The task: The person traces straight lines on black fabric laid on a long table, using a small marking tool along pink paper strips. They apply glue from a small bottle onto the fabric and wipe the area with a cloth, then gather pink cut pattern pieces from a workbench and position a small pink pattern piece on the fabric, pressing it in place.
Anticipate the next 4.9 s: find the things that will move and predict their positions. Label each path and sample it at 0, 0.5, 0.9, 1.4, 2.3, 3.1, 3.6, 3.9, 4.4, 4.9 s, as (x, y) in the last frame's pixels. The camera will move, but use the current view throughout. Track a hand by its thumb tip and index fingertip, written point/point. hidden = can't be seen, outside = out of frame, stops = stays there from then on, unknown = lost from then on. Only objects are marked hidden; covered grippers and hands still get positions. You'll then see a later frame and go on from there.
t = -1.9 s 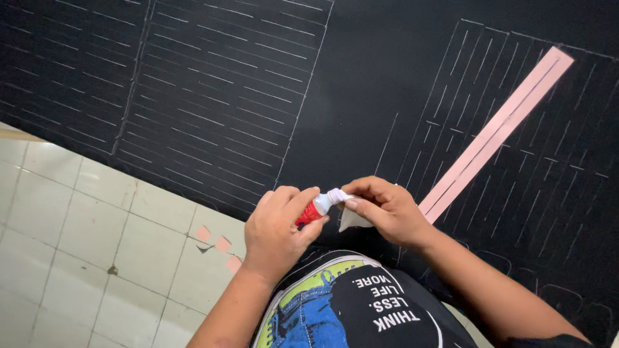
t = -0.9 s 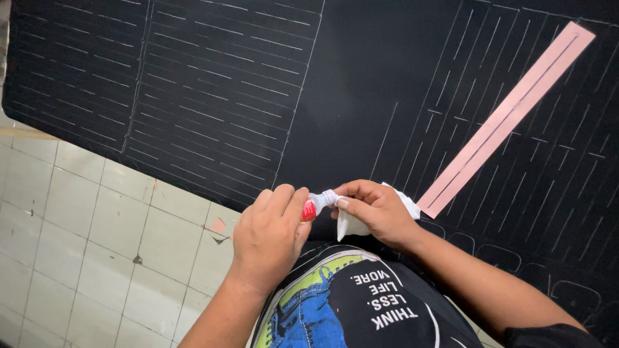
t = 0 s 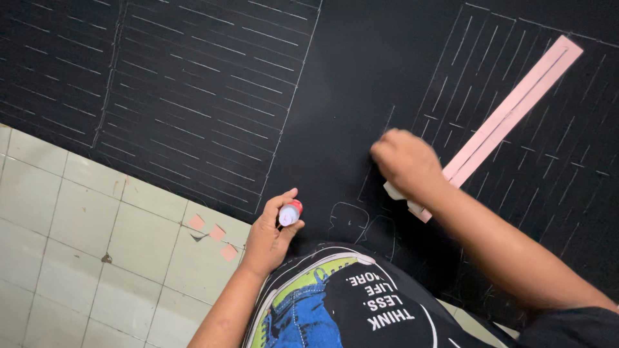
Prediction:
small glue bottle with red label: (290, 213) (290, 213) (286, 214) (284, 212) (278, 208) (300, 225) (301, 224) (290, 219) stops
white wiping cloth: (397, 191) (417, 181) (416, 171) (418, 163) (499, 71) (349, 231) (351, 237) (364, 195) (378, 183) (370, 200)
left hand: (302, 222)/(294, 194) (301, 224)/(293, 194) (299, 224)/(290, 196) (297, 222)/(287, 191) (292, 217)/(281, 193) (303, 236)/(296, 206) (298, 241)/(297, 210) (305, 231)/(294, 202) stops
right hand: (379, 152)/(377, 146) (391, 128)/(390, 126) (392, 112)/(392, 111) (361, 169)/(363, 166) (526, 33)/(517, 37) (343, 212)/(335, 203) (345, 215)/(338, 206) (361, 173)/(359, 164) (365, 157)/(366, 154) (355, 193)/(354, 187)

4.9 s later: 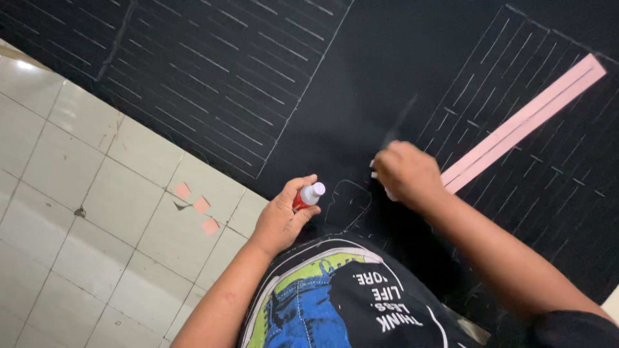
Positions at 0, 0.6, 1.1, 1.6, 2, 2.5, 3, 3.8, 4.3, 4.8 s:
small glue bottle with red label: (308, 196) (309, 197) (310, 198) (308, 202) (307, 201) (307, 197) (289, 193) (1, 205) outside outside
white wiping cloth: (387, 188) hidden hidden (433, 141) (424, 159) (428, 152) (367, 165) outside outside outside
left hand: (320, 210)/(311, 178) (320, 210)/(313, 179) (321, 210)/(313, 181) (319, 214)/(312, 183) (318, 214)/(312, 182) (316, 210)/(311, 175) (301, 213)/(297, 176) (8, 218)/(13, 189) outside outside
right hand: (374, 178)/(373, 172) (372, 178)/(374, 171) (375, 189)/(376, 183) (389, 154)/(381, 152) (405, 117)/(403, 117) (430, 97)/(424, 96) (391, 132)/(386, 116) (9, 221)/(1, 174) outside outside

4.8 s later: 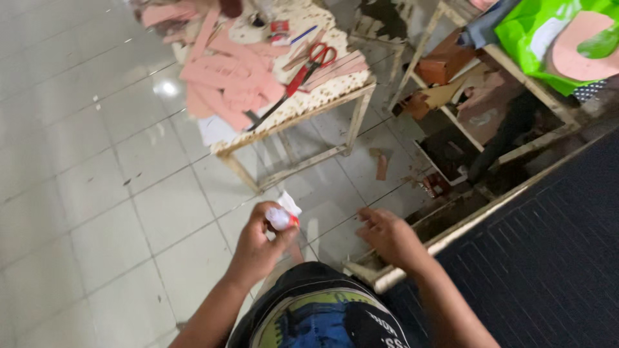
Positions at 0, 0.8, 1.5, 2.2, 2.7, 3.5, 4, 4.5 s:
small glue bottle with red label: (282, 219) (297, 81) hidden hidden hidden hidden hidden hidden
white wiping cloth: (288, 204) (296, 64) (295, 86) (305, 53) stops
bright green tote bag: (537, 39) (537, 39) (537, 39) (583, 30) (599, 57) outside stops
thick stack of U-shaped pink patterns: (583, 60) (583, 60) (583, 60) outside outside outside stops
blue denim piece: (486, 26) (486, 26) (486, 26) (486, 26) (528, 42) (579, 81) stops
thin stack of notched pink patterns: hidden (513, 1) (513, 1) (513, 1) (513, 1) (519, 14) (519, 20) (538, 7)
small pink pattern piece: hidden hidden hidden outside outside outside (533, 9) (546, 2)
left hand: (296, 230)/(286, 214) (305, 86)/(301, 75) (287, 88)/(278, 69) (427, 55)/(428, 49) (489, 70)/(484, 55) (491, 37)/(487, 20) (490, 38)/(480, 17) (500, 30)/(492, 18)
right hand: (361, 233)/(361, 212) (363, 174)/(368, 166) (439, 139)/(450, 134) (546, 54)/(549, 48) (605, 92)/(609, 86) (601, 104)/(614, 111) (601, 103)/(610, 110) (599, 105)/(606, 111)

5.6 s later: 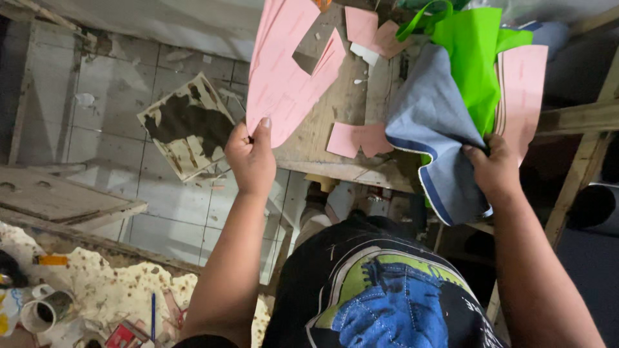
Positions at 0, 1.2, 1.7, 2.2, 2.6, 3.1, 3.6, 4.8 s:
bright green tote bag: (472, 63) (473, 47) (462, 44) (464, 76) (413, 170) (389, 129) stops
thick stack of U-shaped pink patterns: (521, 102) (503, 85) (467, 124) (422, 189) (380, 249) (341, 258) (341, 258) (478, 193)
blue denim piece: (440, 130) (443, 123) (444, 111) (435, 116) (380, 107) (317, 119) stops
thin stack of notched pink patterns: (288, 77) (329, 77) (317, 102) (307, 84) stops
left hand: (265, 122)/(266, 123) (322, 141)/(316, 128) (314, 138)/(293, 129) (332, 240)/(332, 234) (330, 285)/(330, 285) (262, 309)/(261, 304) (261, 311)/(248, 302) (269, 300)/(262, 289)
right hand: (465, 145)/(477, 136) (465, 136)/(476, 127) (462, 130)/(472, 127) (456, 128)/(468, 122) (387, 103)/(377, 96) (385, 158)/(378, 154) (414, 228)/(411, 223) (419, 166)/(447, 130)

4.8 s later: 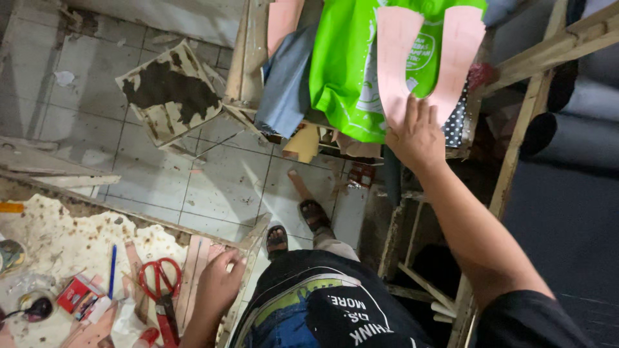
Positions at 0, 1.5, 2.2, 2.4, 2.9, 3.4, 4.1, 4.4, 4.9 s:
bright green tote bag: (363, 63) (474, 47) (459, 79) (456, 81) (410, 77) (428, 43) stops
thick stack of U-shaped pink patterns: (424, 82) outside (567, 46) (562, 43) (458, 34) (449, 44) (439, 51) stops
blue denim piece: (287, 85) (287, 85) (317, 53) (320, 46) (321, 46) (371, 84) (369, 115) stops
thin stack of notched pink patterns: (283, 21) (283, 21) (283, 21) (283, 21) (283, 21) (283, 21) (292, 52) (298, 32) (346, 6)
left hand: (242, 259)/(236, 252) (478, 154)/(480, 105) (325, 101)/(287, 60) (303, 75)/(287, 62) (287, 99)/(279, 89) (414, 133)/(424, 117) (298, 216)/(293, 199) (236, 267)/(233, 259) (250, 278)/(246, 270)
right hand: (389, 126)/(414, 90) (430, 158)/(431, 146) (449, 133)/(473, 120) (444, 136)/(464, 121) (405, 122)/(437, 86) (426, 102)/(419, 95) (288, 112)/(290, 54) (312, 59)/(313, 59) (362, 35)/(387, 34)

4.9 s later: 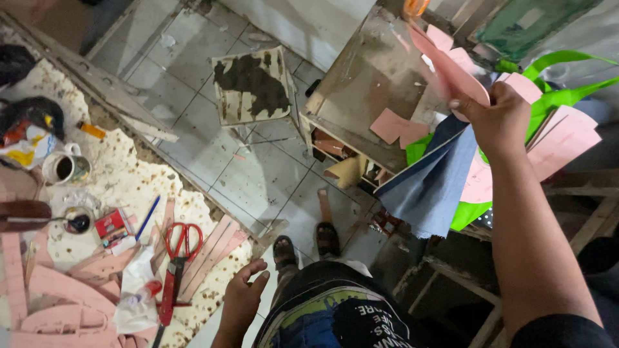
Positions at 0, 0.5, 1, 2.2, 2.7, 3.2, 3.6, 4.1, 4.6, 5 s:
thin stack of notched pink patterns: (453, 72) (374, 95) (351, 111) hidden hidden hidden hidden hidden hidden hidden
V-shaped pink pattern with slots: (58, 319) (58, 319) (58, 319) (64, 314) (63, 312) outside (50, 347) (47, 342) (57, 339) (58, 339)
left hand: (266, 275)/(264, 266) (251, 295)/(247, 286) (208, 329)/(205, 325) (92, 343)/(94, 339) (66, 335)/(80, 329) outside outside outside outside outside
right hand: (457, 102)/(481, 109) (427, 103)/(427, 101) (346, 146)/(350, 139) (156, 338)/(132, 307) outside/(126, 313) (200, 320)/(208, 302) (206, 334)/(218, 315) outside outside outside/(179, 341)

